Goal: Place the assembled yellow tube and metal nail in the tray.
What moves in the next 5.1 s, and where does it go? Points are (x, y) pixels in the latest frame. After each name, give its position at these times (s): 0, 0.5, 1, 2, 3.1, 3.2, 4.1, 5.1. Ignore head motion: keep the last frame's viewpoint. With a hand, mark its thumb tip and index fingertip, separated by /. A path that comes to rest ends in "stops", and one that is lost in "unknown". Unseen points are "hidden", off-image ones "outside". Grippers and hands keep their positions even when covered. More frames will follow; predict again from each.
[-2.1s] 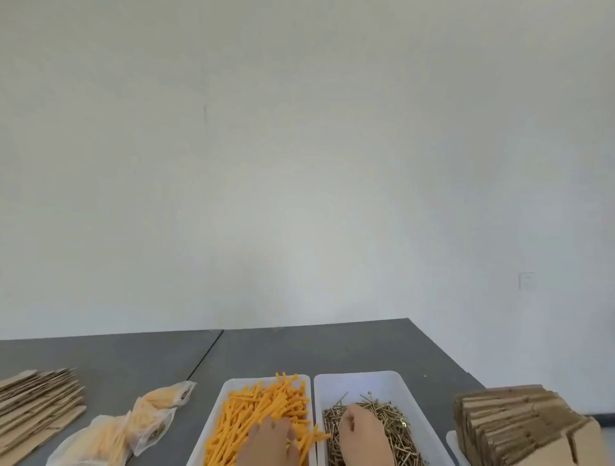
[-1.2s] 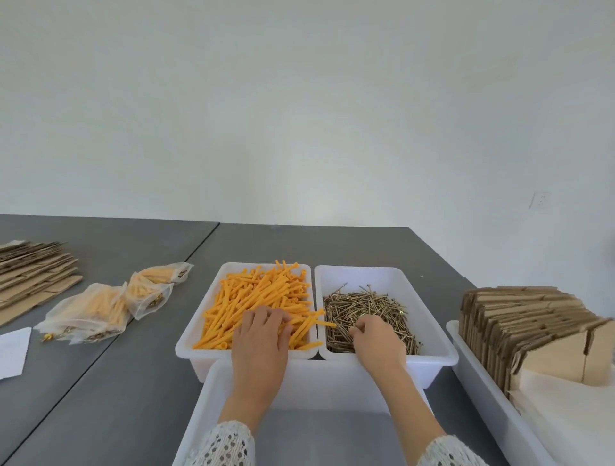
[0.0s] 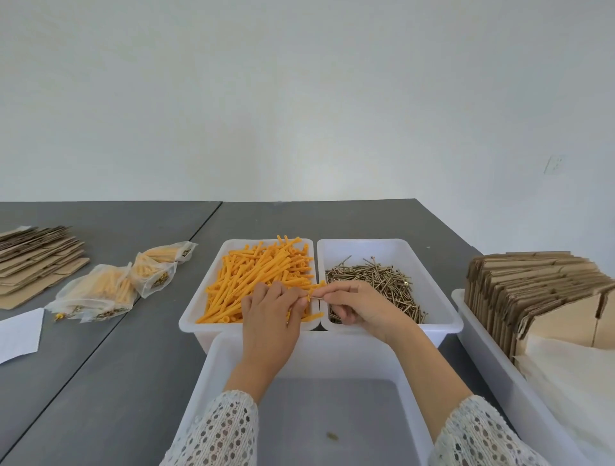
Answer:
yellow plastic tube: (312, 288) (313, 293) (334, 299) hidden (353, 381) stops
metal nail: (321, 291) (319, 298) (344, 298) hidden (389, 383) stops
metal nail: hidden hidden hidden hidden hidden hidden (359, 278) (339, 285)
left hand: (299, 294)/(304, 299) (306, 299)/(310, 302) (325, 293)/(330, 299) (365, 391)/(370, 390) (295, 301)/(296, 308) (297, 303)/(299, 308) (300, 292)/(304, 299) (302, 291)/(302, 306)
right hand: (324, 298)/(312, 295) (322, 302)/(316, 303) (357, 244)/(322, 267) (366, 268)/(353, 275) (360, 299)/(357, 300) (364, 303)/(358, 304) (355, 283)/(352, 280) (349, 282)/(337, 287)

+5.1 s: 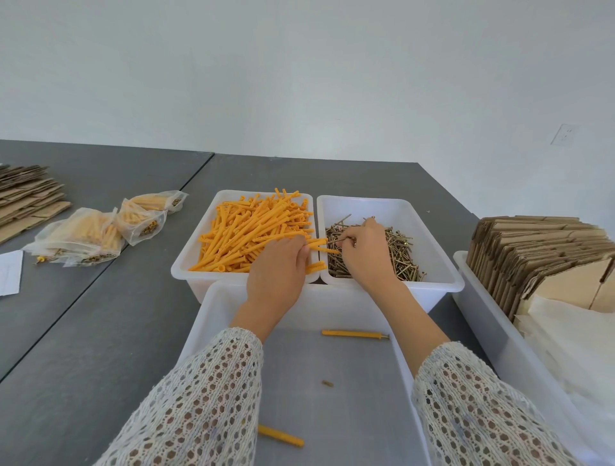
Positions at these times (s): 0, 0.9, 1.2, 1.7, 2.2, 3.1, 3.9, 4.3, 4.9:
right hand: (351, 238)/(338, 243) (347, 236)/(340, 249) (347, 233)/(340, 246) (361, 228)/(351, 242) (360, 232)/(357, 247) (357, 231)/(355, 248) (361, 231)/(359, 249) (359, 232)/(359, 249) (346, 237)/(343, 253)

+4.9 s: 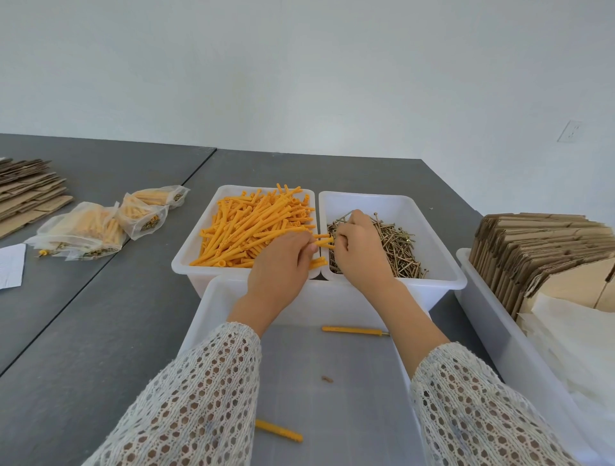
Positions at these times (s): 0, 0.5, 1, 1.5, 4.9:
yellow plastic tube: (321, 242) (310, 219) (365, 332) (380, 336) (358, 332)
metal nail: (335, 239) (323, 205) (406, 320) (396, 339) (390, 338)
left hand: (312, 242)/(313, 255) (304, 225)/(312, 235) (377, 330)/(381, 339) (366, 333)/(361, 332) (232, 80)/(271, 97)
right hand: (347, 233)/(344, 249) (372, 233)/(367, 213) (377, 240)/(364, 235) (372, 239)/(359, 236) (363, 240)/(357, 249)

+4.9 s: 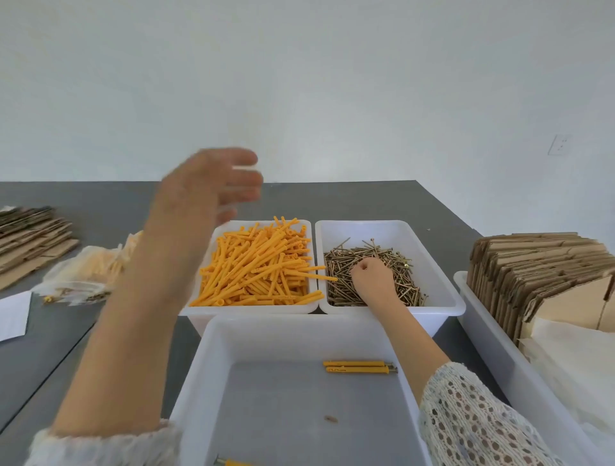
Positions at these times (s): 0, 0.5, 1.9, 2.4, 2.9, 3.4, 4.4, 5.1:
yellow plastic tube: hidden hidden (307, 267) (307, 268) (312, 271) (369, 353) (358, 375) (358, 375)
metal nail: hidden hidden (340, 253) (320, 269) (320, 266) (387, 349) (396, 377) (396, 377)
left hand: (218, 144)/(256, 154) (279, 278)/(285, 273) (294, 268)/(299, 271) (295, 270)/(300, 273) (311, 273)/(315, 277) (370, 355)/(366, 361) (370, 306)/(364, 313) (290, 284)/(290, 269)
right hand: (360, 268)/(355, 278) (347, 278)/(352, 278) (335, 256)/(335, 248) (325, 270)/(316, 271) (318, 237)/(314, 259) (380, 260)/(367, 261) (373, 266)/(364, 269) (372, 285)/(371, 284)

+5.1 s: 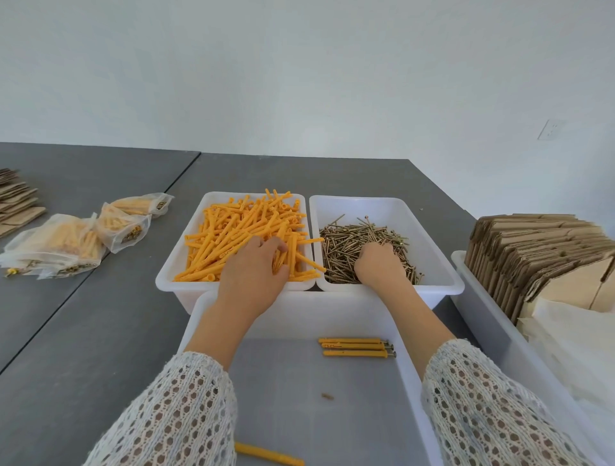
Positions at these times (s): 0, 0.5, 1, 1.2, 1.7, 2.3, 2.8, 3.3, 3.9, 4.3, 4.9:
yellow plastic tube: hidden hidden hidden hidden hidden (295, 249) (307, 249) (306, 249) (306, 249) (315, 232) (373, 366)
metal nail: hidden hidden hidden hidden hidden (360, 236) (354, 224) (333, 228) (328, 232) (325, 198) (399, 365)
left hand: (285, 260)/(285, 245) (286, 259)/(300, 254) (287, 257)/(292, 260) (285, 257)/(291, 261) (285, 258)/(292, 263) (283, 253)/(290, 254) (295, 258)/(306, 251) (296, 258)/(306, 258) (295, 257)/(304, 257) (308, 243)/(316, 240) (356, 358)/(355, 356)
right hand: (369, 263)/(367, 262) (360, 262)/(362, 268) (363, 259)/(363, 259) (363, 258)/(362, 259) (363, 260)/(361, 257) (361, 235)/(356, 237) (364, 218)/(356, 222) (336, 223)/(330, 231) (330, 218)/(321, 232) (363, 213)/(342, 231) (376, 238)/(366, 235)

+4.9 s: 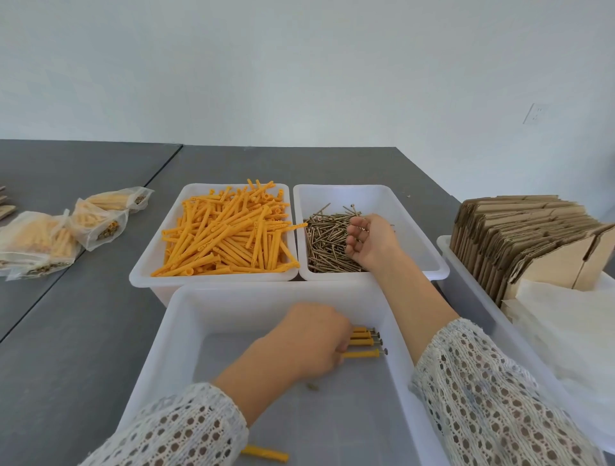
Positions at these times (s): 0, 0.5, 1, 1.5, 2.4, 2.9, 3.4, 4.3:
yellow plastic tube: (357, 355) (362, 352) (362, 349) (341, 348) stops
yellow plastic tube: hidden hidden hidden hidden hidden (302, 219) (305, 243) (296, 245)
metal nail: hidden hidden hidden hidden hidden (340, 231) (350, 217) (348, 211)
left hand: (341, 348)/(340, 345) (333, 337)/(338, 337) (345, 330)/(344, 336) (326, 252)/(325, 256) (266, 248)/(270, 231) (293, 235)/(298, 236) (293, 250)/(298, 249) (291, 247)/(298, 245)
right hand: (361, 225)/(350, 223) (356, 225)/(344, 225) (350, 227)/(340, 227) (347, 231)/(340, 234) (336, 242)/(333, 243) (336, 237)/(329, 236) (345, 223)/(343, 216) (347, 216)/(343, 208)

